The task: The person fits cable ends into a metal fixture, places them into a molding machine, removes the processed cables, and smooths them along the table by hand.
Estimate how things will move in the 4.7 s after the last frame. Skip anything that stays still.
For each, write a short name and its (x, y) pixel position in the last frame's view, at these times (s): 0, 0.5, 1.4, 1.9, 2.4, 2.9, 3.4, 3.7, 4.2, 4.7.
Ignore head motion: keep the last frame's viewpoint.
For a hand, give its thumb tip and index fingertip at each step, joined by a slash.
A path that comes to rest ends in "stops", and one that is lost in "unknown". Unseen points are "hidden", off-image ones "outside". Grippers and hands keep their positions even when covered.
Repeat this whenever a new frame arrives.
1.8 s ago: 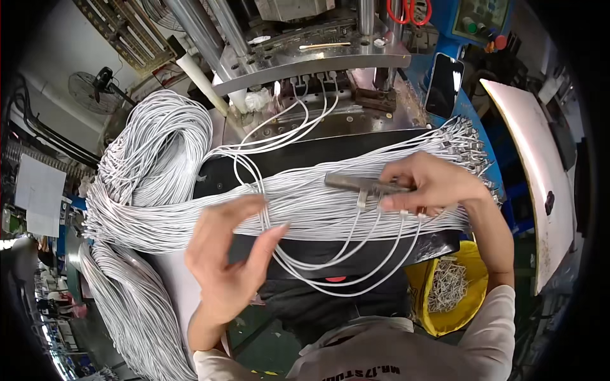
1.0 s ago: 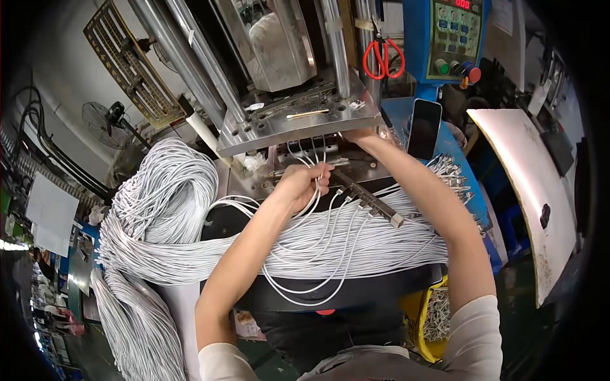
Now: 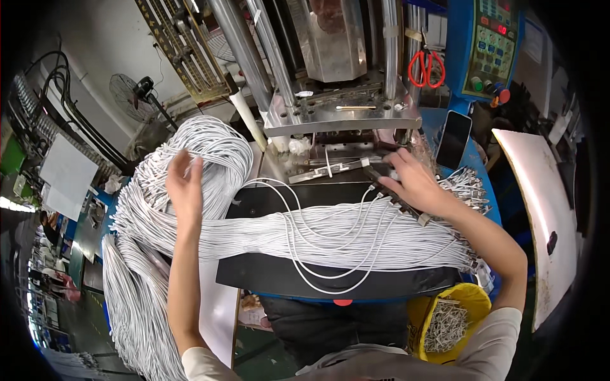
metal fixture bar: (396, 196) (397, 187) (353, 142) (352, 141) (351, 139) hidden hidden hidden hidden hidden
small bunch of white cables: (357, 243) (379, 222) (351, 187) (349, 192) (351, 185) stops
white plastic molding sprue: (326, 169) (326, 169) (329, 179) (328, 186) stops
left hand: (196, 161)/(188, 155) (396, 249)/(386, 231) (347, 186)/(318, 168) (357, 179)/(333, 132) (355, 279)/(364, 224) (270, 295)/(284, 318) (271, 295)/(285, 317) (292, 305)/(295, 319) (267, 249)/(243, 210) (349, 279)/(353, 249)
right hand: (385, 180)/(391, 168) (421, 185)/(428, 194) (370, 137)/(367, 123) (351, 157)/(348, 133) (380, 224)/(372, 185) (413, 289)/(389, 272) (414, 299)/(393, 273) (400, 307)/(394, 263) (371, 266)/(386, 205) (368, 169)/(363, 169)

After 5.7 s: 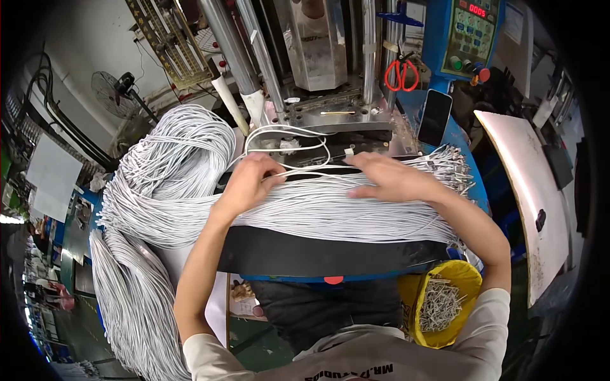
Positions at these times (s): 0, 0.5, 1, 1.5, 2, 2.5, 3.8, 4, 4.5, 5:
metal fixture bar: (324, 159) (324, 159) (324, 159) (324, 159) (324, 158) (384, 178) (338, 203) (348, 197) (351, 205) (395, 184)
small bunch of white cables: (305, 171) (304, 172) (328, 163) (336, 240) (314, 239) (311, 243) (314, 261) (317, 262) (321, 262) (365, 243)
left hand: (281, 182)/(281, 174) (293, 186)/(288, 173) (268, 181)/(261, 172) (363, 228)/(366, 230) (327, 211)/(329, 213) (322, 206)/(329, 213) (339, 228)/(336, 234) (331, 219)/(332, 225) (330, 214)/(336, 218) (314, 180)/(312, 173)
right hand: (354, 190)/(353, 161) (325, 178)/(324, 168) (412, 175)/(403, 163) (376, 185)/(368, 171) (359, 156)/(355, 145) (385, 196)/(387, 187) (340, 202)/(345, 213) (341, 212)/(342, 211) (339, 224)/(345, 215) (392, 192)/(400, 188)

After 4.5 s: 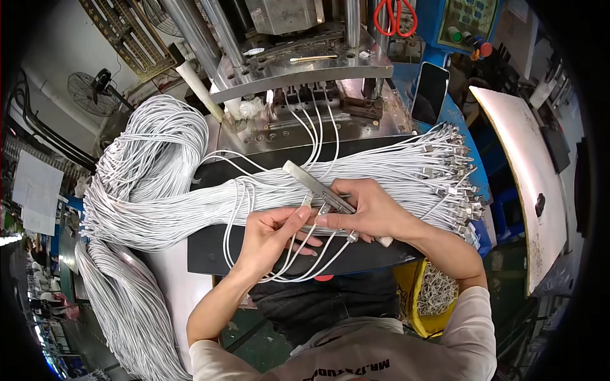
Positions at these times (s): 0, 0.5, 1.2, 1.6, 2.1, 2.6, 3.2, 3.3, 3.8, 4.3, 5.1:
metal fixture bar: (311, 93) (311, 93) (318, 90) (310, 104) (312, 125) (319, 113) stops
metal fixture bar: (334, 199) (385, 172) (374, 156) (374, 156) (374, 156) (368, 152) (320, 101) (322, 99) (314, 98) (303, 97) hidden
small bunch of white cables: (318, 150) (318, 150) (313, 141) (281, 146) (141, 152) (143, 140) stops
small bunch of white cables: (303, 262) (351, 239) (346, 213) (346, 213) (346, 213) (352, 194) (314, 153) (316, 153) (320, 154) (312, 131) (312, 131)
left hand: (307, 211)/(316, 215) (286, 173)/(285, 164) (318, 128)/(324, 135) (280, 133)/(289, 142) (131, 134)/(142, 159) (381, 212)/(373, 186) (323, 126)/(312, 130) (328, 124)/(314, 126) (334, 137)/(301, 94) (320, 311)/(321, 288) (259, 279)/(265, 300)
right hand: (318, 225)/(327, 210) (381, 182)/(391, 176) (336, 75)/(336, 65) (330, 82)/(330, 83) (350, 136)/(358, 126) (387, 148)/(396, 152) (328, 83)/(328, 74) (333, 81)/(332, 72) (320, 115)/(312, 92) (377, 245)/(357, 206) (403, 268)/(385, 227)

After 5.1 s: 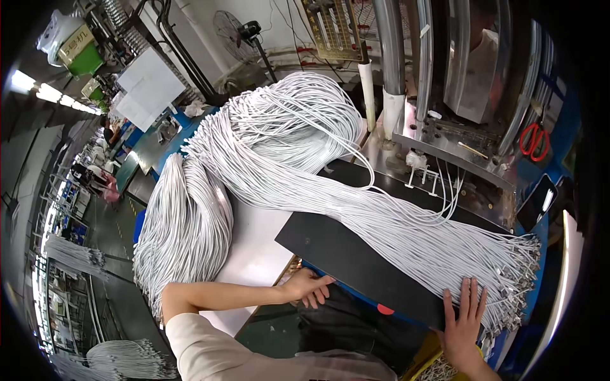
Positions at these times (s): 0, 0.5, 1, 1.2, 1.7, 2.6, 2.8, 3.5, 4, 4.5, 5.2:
small bunch of white cables: hidden hidden hidden hidden hidden hidden hidden hidden hidden (401, 193) (438, 196)
white plastic molding sprue: (423, 178) (423, 178) (423, 178) (423, 178) (423, 178) (423, 178) (423, 178) (423, 178) (437, 189) hidden hidden
left hand: (333, 277)/(323, 295) (279, 200)/(284, 163) (245, 175)/(244, 158) (247, 156)/(251, 149) (221, 118)/(220, 113) (337, 216)/(334, 172) (368, 236)/(370, 199) (394, 204)/(391, 197) (383, 194)/(389, 190) (387, 193)/(389, 181) (362, 184)/(362, 166)

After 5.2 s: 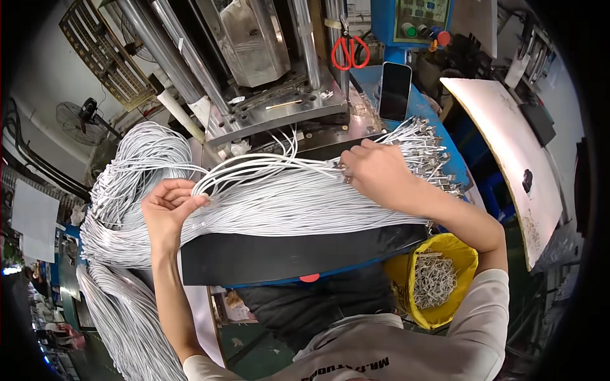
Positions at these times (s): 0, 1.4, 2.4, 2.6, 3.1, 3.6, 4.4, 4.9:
metal fixture bar: hidden (334, 180) (304, 203) (299, 209) (302, 205) (300, 210) (307, 217) (334, 182)
small bunch of white cables: (289, 152) (289, 152) (289, 152) (289, 152) (289, 152) (289, 152) (289, 152) (291, 167)
small bunch of white cables: (272, 163) (303, 257) (289, 261) (290, 264) (293, 259) (294, 261) (305, 261) (313, 221)
left hand: (205, 198)/(196, 185) (308, 242)/(309, 232) (299, 238)/(298, 236) (300, 237)/(303, 240) (291, 228)/(300, 234) (294, 229)/(302, 232) (293, 232)/(292, 222) (288, 152)/(287, 151)
right hand: (359, 169)/(355, 160) (342, 194)/(344, 186) (304, 197)/(302, 212) (301, 205)/(302, 218) (302, 225)/(301, 212) (304, 230)/(307, 215) (312, 235)/(313, 221) (337, 161)/(336, 150)

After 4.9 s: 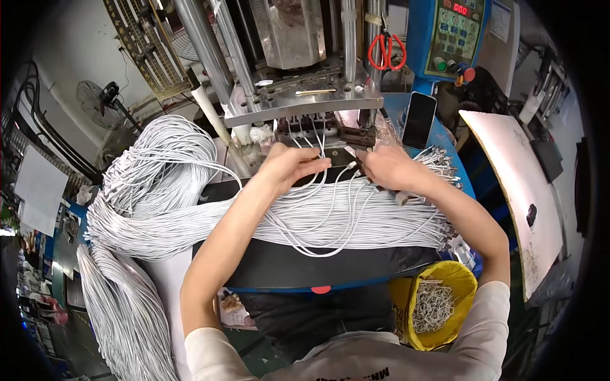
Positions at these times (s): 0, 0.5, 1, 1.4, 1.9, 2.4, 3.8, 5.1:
metal fixture bar: (374, 174) (376, 181) (376, 181) (376, 181) (372, 172) (323, 122) (312, 128) hidden
metal fixture bar: (309, 124) (318, 123) (298, 131) (293, 171) (285, 165) stops
small bunch of white cables: (317, 167) (312, 167) (278, 173) (161, 168) (177, 160) stops
small bunch of white cables: (338, 227) (336, 227) (336, 227) (336, 227) (344, 211) (321, 180) (317, 171) (317, 171)
left hand: (315, 150)/(313, 151) (318, 153)/(322, 161) (290, 158)/(293, 168) (149, 154)/(148, 167) (373, 200)/(361, 195) (332, 149)/(320, 154) (261, 299)/(269, 313) unknown
right hand: (367, 167)/(365, 156) (330, 108)/(333, 99) (331, 120)/(332, 119) (322, 159)/(329, 149) (380, 175)/(390, 177) (334, 108)/(337, 102) (393, 276)/(377, 245) (401, 272)/(381, 232)

